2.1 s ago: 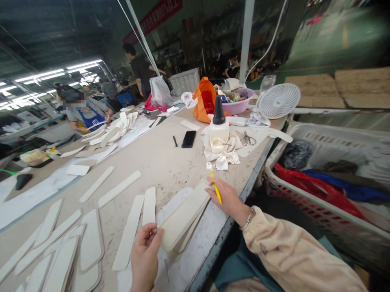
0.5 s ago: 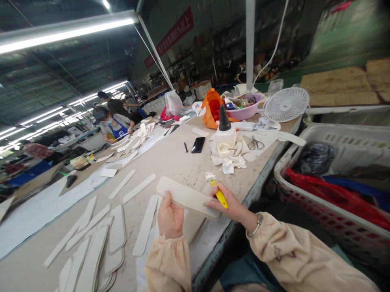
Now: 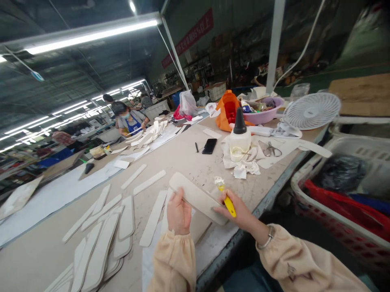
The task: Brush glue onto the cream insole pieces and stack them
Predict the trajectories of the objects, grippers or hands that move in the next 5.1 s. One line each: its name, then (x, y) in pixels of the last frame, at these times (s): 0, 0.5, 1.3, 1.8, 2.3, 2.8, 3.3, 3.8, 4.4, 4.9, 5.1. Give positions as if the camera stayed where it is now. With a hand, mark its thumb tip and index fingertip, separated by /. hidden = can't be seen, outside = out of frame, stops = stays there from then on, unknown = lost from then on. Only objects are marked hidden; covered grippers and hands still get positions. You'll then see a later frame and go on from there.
yellow glue brush: (227, 201) (225, 202) (223, 203) (228, 204) (227, 204) (226, 205) (233, 192) (195, 223) (227, 199) (219, 209) (222, 214)
layered cream insole piece: (199, 199) (193, 197) (194, 198) (207, 208) (207, 209) (200, 204) (199, 210) (203, 212) (198, 213) (191, 210) (191, 209)
left hand: (182, 187)/(181, 182) (177, 186)/(175, 183) (180, 183)/(177, 183) (190, 182)/(192, 182) (187, 181)/(190, 181) (175, 183)/(178, 180) (174, 218)/(170, 218) (182, 224)/(179, 230) (182, 224)/(178, 228) (169, 202)/(168, 198) (167, 191)/(165, 190)
right hand: (215, 209)/(224, 201) (215, 211)/(223, 203) (215, 215)/(220, 206) (217, 209)/(226, 205) (215, 211)/(224, 205) (215, 214)/(223, 206) (221, 196)/(228, 192) (191, 242)/(191, 228) (219, 204)/(221, 197) (210, 218)/(214, 211) (210, 219)/(217, 216)

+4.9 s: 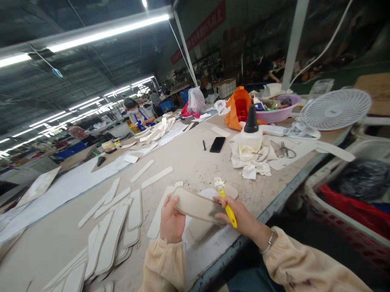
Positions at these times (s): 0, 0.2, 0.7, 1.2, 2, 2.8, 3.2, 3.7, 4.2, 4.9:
yellow glue brush: (228, 208) (230, 214) (232, 213) (229, 211) (226, 219) (251, 187) (262, 173) (252, 146) (260, 146) (225, 207)
layered cream insole piece: (199, 207) (199, 206) (201, 209) (199, 206) (192, 212) (119, 220) stops
wide beige insole piece: (204, 225) (204, 225) (204, 225) (204, 225) (204, 225) (204, 225) (201, 209) (198, 204) (196, 205) (193, 209)
left hand: (178, 197)/(177, 194) (177, 187)/(175, 185) (179, 185)/(179, 184) (175, 184)/(177, 182) (181, 204)/(182, 200) (141, 228)/(138, 221) (200, 240)/(194, 221) (198, 240)/(193, 220) (199, 240)/(192, 219) (199, 241)/(187, 217)
right hand: (218, 216)/(223, 210) (218, 218)/(226, 215) (219, 216)/(229, 215) (220, 214)/(228, 213) (215, 222)/(222, 221) unknown

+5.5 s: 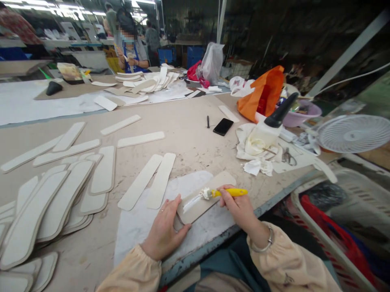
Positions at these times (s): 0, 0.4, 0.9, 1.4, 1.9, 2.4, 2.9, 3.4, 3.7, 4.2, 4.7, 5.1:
yellow glue brush: (225, 193) (250, 178) (213, 204) (251, 181) (213, 216) (252, 185) (221, 215) (219, 208) (213, 211) (217, 203) (225, 195) (242, 185)
right hand: (221, 190)/(217, 195) (246, 176)/(243, 185) (211, 201)/(211, 216) (247, 180)/(242, 181) (209, 221)/(202, 212) (246, 183)/(240, 186) (220, 215)/(214, 216) (217, 204)/(216, 215) (214, 205)/(213, 216) (212, 200)/(211, 210) (224, 190)/(223, 206) (238, 186)/(234, 181)

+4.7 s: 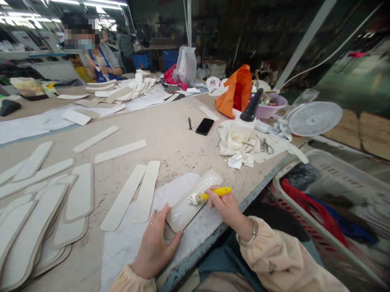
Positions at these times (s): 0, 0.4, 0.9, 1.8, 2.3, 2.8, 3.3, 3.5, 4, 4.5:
yellow glue brush: (211, 194) (226, 181) (225, 184) (209, 224) (230, 196) (239, 192) (249, 188) (250, 187) stops
wide beige insole piece: (194, 200) (194, 201) (193, 202) (195, 201) (196, 201) (199, 200) (200, 202) (199, 202) (196, 204) (199, 210)
left hand: (178, 230)/(169, 206) (178, 230)/(170, 206) (177, 230)/(169, 208) (178, 230)/(170, 207) (178, 231)/(171, 208) (177, 234)/(172, 210) (176, 237)/(171, 212) (172, 233)/(167, 213) (156, 219)/(155, 206) (151, 213)/(145, 208)
right hand: (209, 190)/(211, 205) (222, 183)/(218, 179) (221, 187)/(217, 182) (206, 225)/(201, 224) (226, 197)/(222, 195) unknown

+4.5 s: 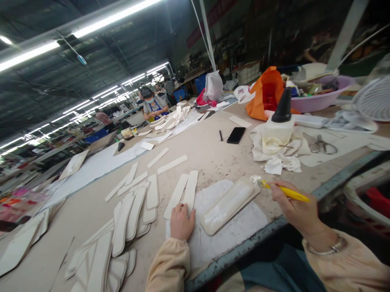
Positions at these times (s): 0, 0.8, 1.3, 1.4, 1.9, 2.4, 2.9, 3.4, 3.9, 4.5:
yellow glue brush: (283, 190) (268, 184) (260, 181) (262, 180) (254, 183) (251, 185) (250, 186) (255, 181) (253, 183) (252, 182)
narrow cream insole strip: (190, 193) (232, 203) (225, 197) (224, 198) (224, 203) (223, 205) stops
left hand: (193, 210)/(189, 206) (209, 217)/(212, 220) (201, 218)/(202, 218) (198, 222)/(198, 220) (206, 234)/(210, 230) (201, 225)/(199, 218) (204, 223)/(201, 217) stops

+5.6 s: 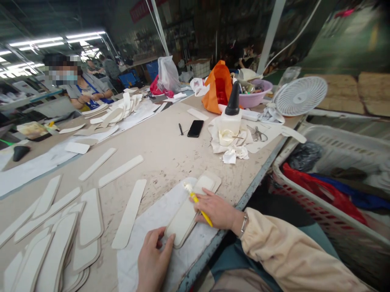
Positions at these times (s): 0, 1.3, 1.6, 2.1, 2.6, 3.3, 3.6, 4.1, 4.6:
yellow glue brush: (200, 207) (231, 194) (229, 191) (227, 193) (224, 191) (220, 194) (219, 198) (218, 184) (188, 210)
wide beige insole piece: (193, 210) (193, 207) (194, 204) (191, 207) (191, 204) (201, 209) (198, 214) (196, 207) (196, 205)
narrow cream insole strip: (191, 208) (193, 205) (194, 202) (191, 205) (192, 203) (201, 208) (198, 213) (196, 205) (197, 204)
left hand: (172, 235)/(167, 231) (163, 187)/(160, 182) (191, 198)/(183, 189) (185, 199)/(181, 193) (190, 205)/(184, 198) (185, 204)/(184, 198) (174, 198)/(171, 196) (173, 213)/(169, 215) (173, 215)/(170, 216)
right hand: (196, 220)/(196, 213) (218, 208)/(225, 200) (217, 203)/(224, 198) (214, 203)/(220, 198) (212, 203)/(219, 195) (211, 204)/(217, 200) (209, 207)/(215, 203) (212, 191)/(214, 188) (182, 231)/(181, 217)

